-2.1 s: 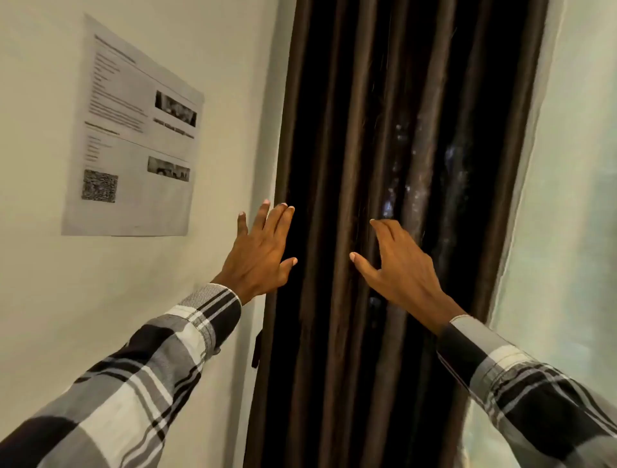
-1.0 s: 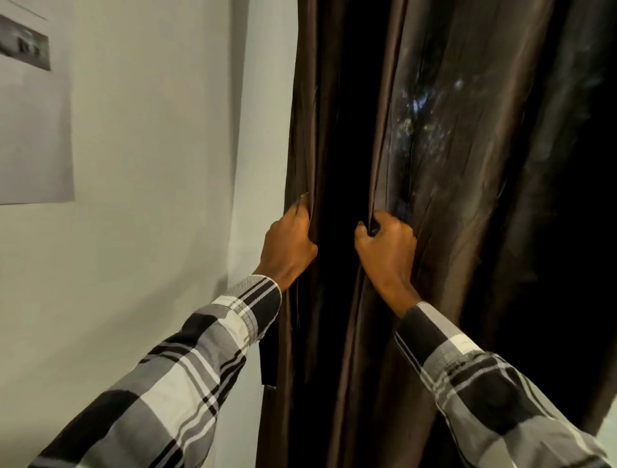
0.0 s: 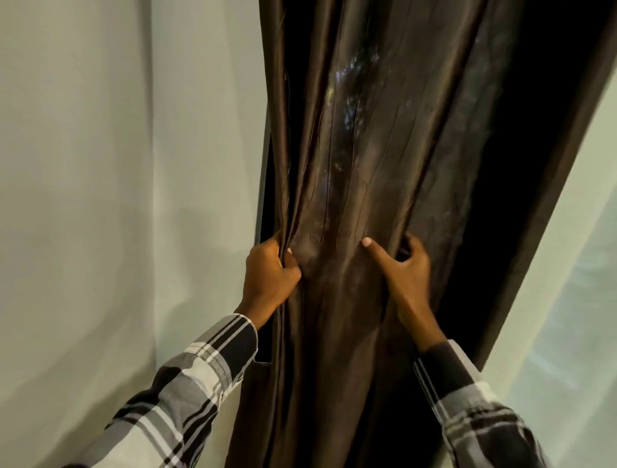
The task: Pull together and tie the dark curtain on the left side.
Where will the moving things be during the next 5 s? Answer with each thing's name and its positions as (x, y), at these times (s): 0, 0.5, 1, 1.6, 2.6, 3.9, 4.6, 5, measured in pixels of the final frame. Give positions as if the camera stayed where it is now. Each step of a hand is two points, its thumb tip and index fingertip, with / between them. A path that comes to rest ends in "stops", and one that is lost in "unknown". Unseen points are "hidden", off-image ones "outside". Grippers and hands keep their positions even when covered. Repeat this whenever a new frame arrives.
dark brown curtain: (376, 246) (383, 258) (386, 262) (354, 269) (355, 278) (331, 303) stops
left hand: (292, 250)/(291, 252) (309, 260)/(307, 268) (309, 271)/(307, 286) (307, 278)/(307, 294) (324, 292)/(321, 306) (326, 312)/(317, 302) (327, 317)/(317, 313) (332, 323)/(322, 309)
right hand: (365, 241)/(391, 228) (331, 279)/(333, 277) (417, 269)/(468, 254) (372, 279)/(380, 278) (381, 280)/(404, 263) (350, 319)/(345, 307) (350, 317)/(335, 310) (344, 310)/(331, 305)

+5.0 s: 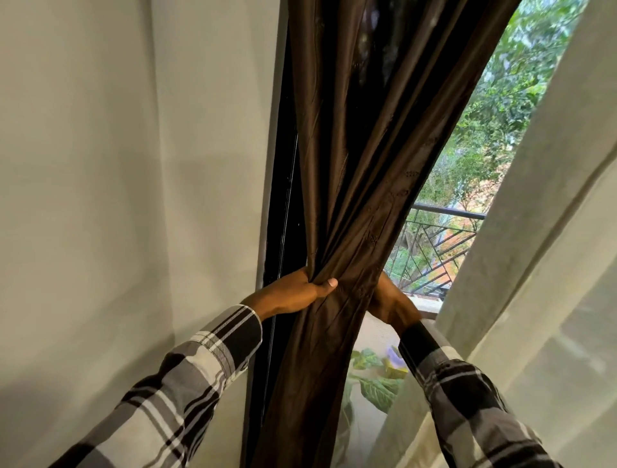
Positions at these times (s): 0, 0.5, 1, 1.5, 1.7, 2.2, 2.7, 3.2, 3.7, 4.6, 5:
dark brown curtain: (345, 261) (342, 262) (343, 260) (344, 260) (342, 257) (347, 260) (337, 265) (326, 267) (330, 265) stops
dark brown tieback strap: hidden hidden hidden (381, 309) (375, 303) (376, 288) (356, 312) (322, 305) (327, 291) stops
left hand: (338, 279)/(330, 266) (331, 273)/(313, 285) (332, 273)/(313, 285) (335, 275)/(327, 253) (336, 275)/(330, 258) (344, 280)/(315, 241) (328, 285)/(312, 258) (315, 305)/(325, 283) (321, 285)/(308, 282) (330, 297)/(328, 288) (321, 306)/(315, 284)
right hand: (354, 268)/(340, 262) (351, 299)/(338, 287) (345, 295)/(337, 291) (356, 275)/(348, 272) (356, 274)/(350, 275) (359, 287)/(360, 281) (357, 297)/(357, 294) (330, 291)/(334, 282) (326, 302)/(332, 287) (319, 309)/(338, 286) (338, 300)/(329, 298)

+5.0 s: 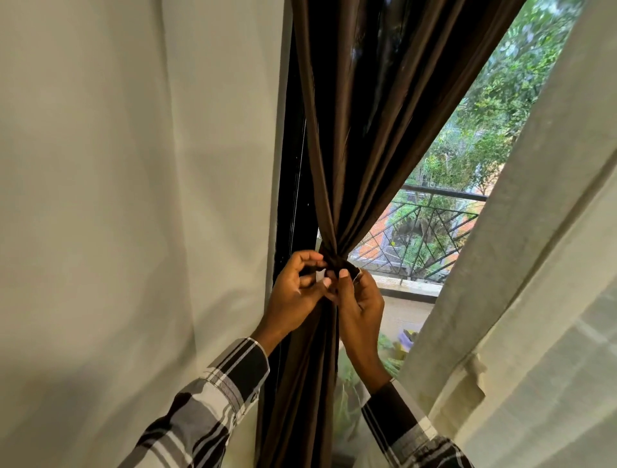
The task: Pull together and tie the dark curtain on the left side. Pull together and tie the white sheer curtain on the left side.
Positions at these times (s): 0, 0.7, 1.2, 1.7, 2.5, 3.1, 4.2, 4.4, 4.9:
dark brown curtain: (339, 241) (338, 239) (350, 247) (356, 242) (348, 241) (347, 241) (346, 247) stops
dark brown tieback strap: (339, 265) (337, 264) (349, 271) (356, 268) (349, 264) (345, 261) (344, 266) stops
white sheer curtain: (540, 290) (540, 290) (540, 290) (540, 290) (540, 290) (540, 290) (540, 290) (540, 290) (529, 267)
left hand: (328, 279)/(323, 258) (315, 263)/(318, 258) (338, 270)/(336, 265) (348, 270)/(345, 260) (345, 266)/(337, 251) (334, 259)/(336, 251) (437, 285)/(417, 259) (529, 298)/(521, 278) (551, 260)/(533, 237)
right hand: (345, 273)/(336, 272) (365, 262)/(352, 262) (328, 274)/(322, 271) (344, 271)/(353, 256) (341, 267)/(342, 252) (336, 264)/(342, 251) (520, 327)/(527, 315) (541, 321)/(542, 309) (546, 262)/(562, 246)

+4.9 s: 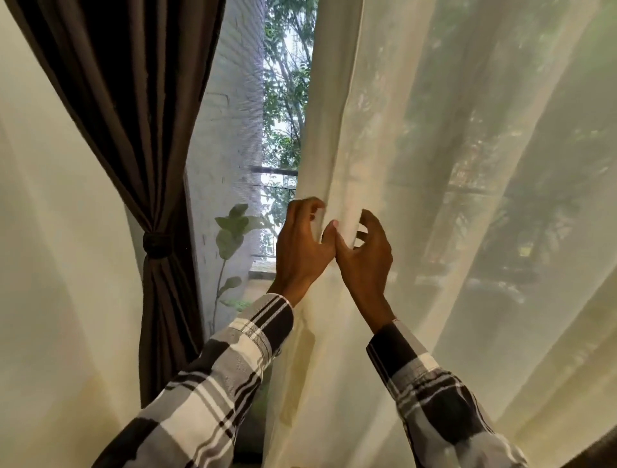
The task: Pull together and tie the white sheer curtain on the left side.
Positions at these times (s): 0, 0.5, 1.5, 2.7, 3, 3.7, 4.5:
white sheer curtain: (415, 241) (418, 253) (409, 248) (418, 264) (400, 263) (421, 280) (405, 279)
left hand: (336, 221)/(321, 202) (330, 260)/(328, 243) (372, 274)/(361, 240) (382, 282)/(384, 250) (383, 285)/(365, 253) (413, 302)/(413, 306) (404, 308)/(400, 302)
right hand: (333, 224)/(357, 210) (342, 263)/(348, 276) (398, 259)/(410, 258) (474, 269)/(498, 258) (428, 276)/(434, 275) (413, 335)/(413, 320) (426, 322)/(436, 332)

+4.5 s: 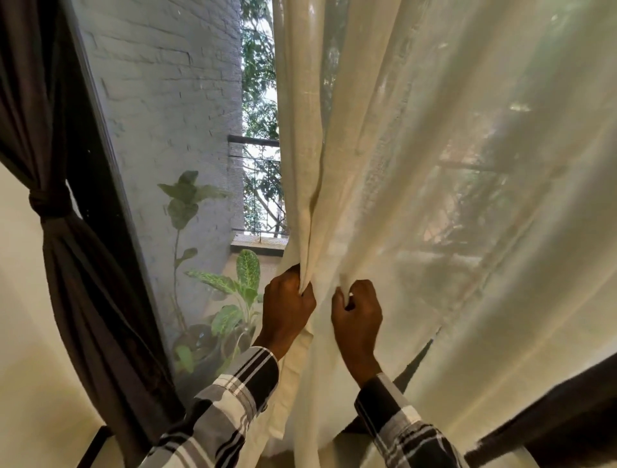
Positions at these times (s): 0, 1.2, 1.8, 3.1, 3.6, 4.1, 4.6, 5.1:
white sheer curtain: (362, 251) (342, 264) (323, 265) (321, 256) (320, 254) (321, 255) (326, 261) (327, 262)
white tieback strap: (291, 384) hidden hidden (313, 323) (325, 305) (336, 289) (331, 291) (322, 297)
left hand: (312, 275)/(312, 270) (314, 276)/(310, 279) (344, 286)/(329, 285) (318, 269)/(310, 268) (318, 265)/(313, 267) (317, 266)/(307, 262) (323, 283)/(322, 263) (326, 286)/(326, 262)
right hand: (339, 291)/(344, 300) (359, 292)/(365, 289) (306, 316)/(310, 289) (297, 326)/(306, 305) (338, 309)/(341, 302) (363, 286)/(368, 276) (350, 276)/(359, 271) (329, 265)/(326, 257)

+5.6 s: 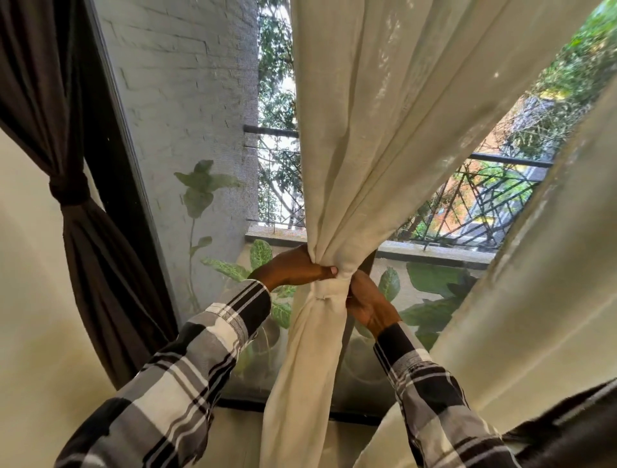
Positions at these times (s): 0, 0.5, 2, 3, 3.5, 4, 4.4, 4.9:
white tieback strap: (331, 289) (336, 289) (331, 284) (330, 315) (325, 318) (326, 307) (322, 309) (344, 304)
left hand: (341, 274)/(332, 249) (345, 270)/(330, 250) (280, 286)/(300, 284) (320, 309)/(307, 299) (334, 297)/(328, 282) (331, 282)/(325, 279) (326, 279)/(323, 274) (323, 280)/(324, 275)
right hand: (336, 269)/(325, 268) (349, 270)/(333, 270) (342, 273)/(338, 279) (339, 275)/(332, 275) (340, 276)/(334, 273) (318, 315)/(334, 304) (315, 321)/(322, 330) (372, 309)/(371, 315)

